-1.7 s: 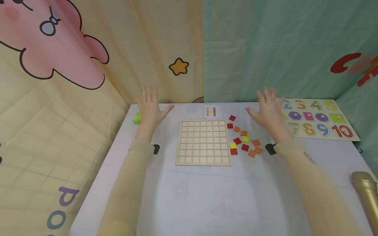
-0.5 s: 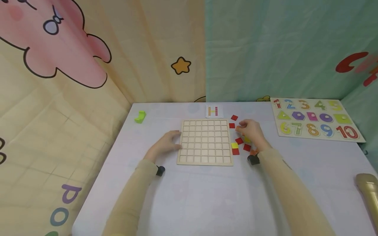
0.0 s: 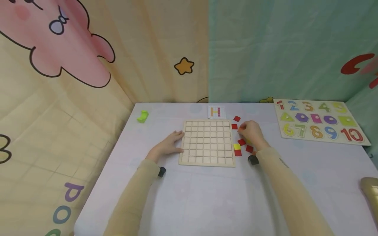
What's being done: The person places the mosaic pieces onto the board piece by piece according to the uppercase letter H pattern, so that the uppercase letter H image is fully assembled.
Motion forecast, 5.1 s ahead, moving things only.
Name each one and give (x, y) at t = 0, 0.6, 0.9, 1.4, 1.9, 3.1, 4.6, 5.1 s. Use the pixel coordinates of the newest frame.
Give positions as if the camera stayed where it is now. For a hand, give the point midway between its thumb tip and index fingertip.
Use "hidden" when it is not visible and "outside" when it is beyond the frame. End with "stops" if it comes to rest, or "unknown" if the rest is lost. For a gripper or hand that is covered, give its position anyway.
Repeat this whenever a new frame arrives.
orange square tile: (241, 130) (217, 124) (201, 126) (195, 128) stops
orange square tile: hidden hidden hidden hidden hidden (260, 144) (208, 131) (196, 132)
right hand: (238, 130) (215, 125) (199, 127) (194, 130) (192, 129) (259, 143) (207, 133) (194, 134)

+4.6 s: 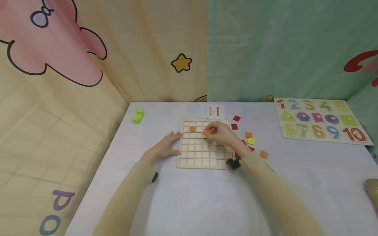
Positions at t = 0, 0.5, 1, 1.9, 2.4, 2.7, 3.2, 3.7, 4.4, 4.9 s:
orange square tile: (207, 132) (194, 133) stops
orange square tile: (264, 150) (264, 150) (264, 150) (264, 150) (264, 150) (264, 150) (265, 152) (264, 153) (214, 136) (194, 138)
right hand: (206, 134) (192, 134) (191, 136) (247, 138) (272, 150) (268, 152) (265, 154) (263, 155) (212, 139) (192, 141)

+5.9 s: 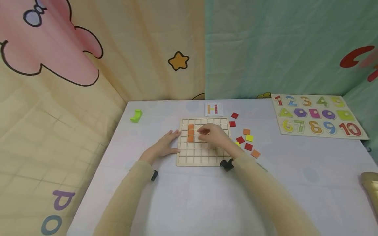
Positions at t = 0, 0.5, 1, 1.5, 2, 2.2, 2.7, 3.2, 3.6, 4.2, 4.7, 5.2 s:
orange square tile: (255, 154) (255, 154) (255, 154) (255, 153) (255, 153) (255, 151) (213, 142) (192, 142) (191, 145) stops
right hand: (197, 136) (246, 142) (256, 151) (253, 153) (253, 154) (252, 153) (210, 144) (188, 143) (190, 146) (190, 144) (229, 123) (247, 123)

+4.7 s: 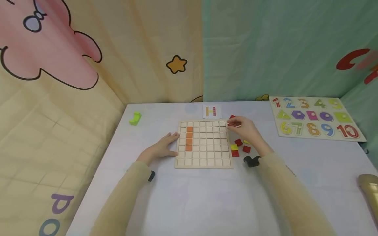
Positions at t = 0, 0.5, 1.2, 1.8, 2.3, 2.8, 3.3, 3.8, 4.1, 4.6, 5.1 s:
orange square tile: (244, 133) (244, 133) (244, 134) (244, 134) (203, 145) (189, 153) stops
right hand: (227, 125) (245, 125) (242, 133) (242, 135) (200, 148) (187, 155) (187, 155) (186, 156) (186, 155) (221, 140) (249, 139)

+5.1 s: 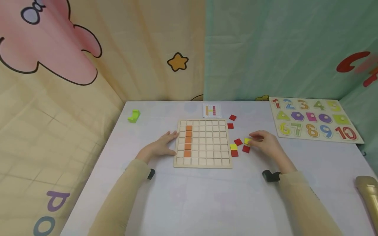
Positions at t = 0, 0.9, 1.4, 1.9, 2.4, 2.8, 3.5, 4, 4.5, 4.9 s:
yellow square tile: (247, 141) (247, 141) (243, 137) (207, 137) (195, 139) stops
right hand: (249, 139) (247, 142) (242, 140) (206, 140) (194, 141) (194, 140) (199, 137) (226, 138) (231, 144) (232, 146)

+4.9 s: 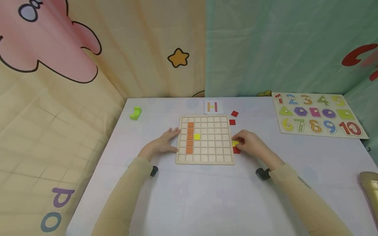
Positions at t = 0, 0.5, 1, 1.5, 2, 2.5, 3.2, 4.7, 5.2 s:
yellow square tile: (235, 143) (235, 143) (236, 143) (234, 139) (210, 133) (204, 137) stops
right hand: (234, 143) (235, 143) (234, 145) (232, 142) (208, 135) (204, 138) (203, 138) (250, 141) (249, 147)

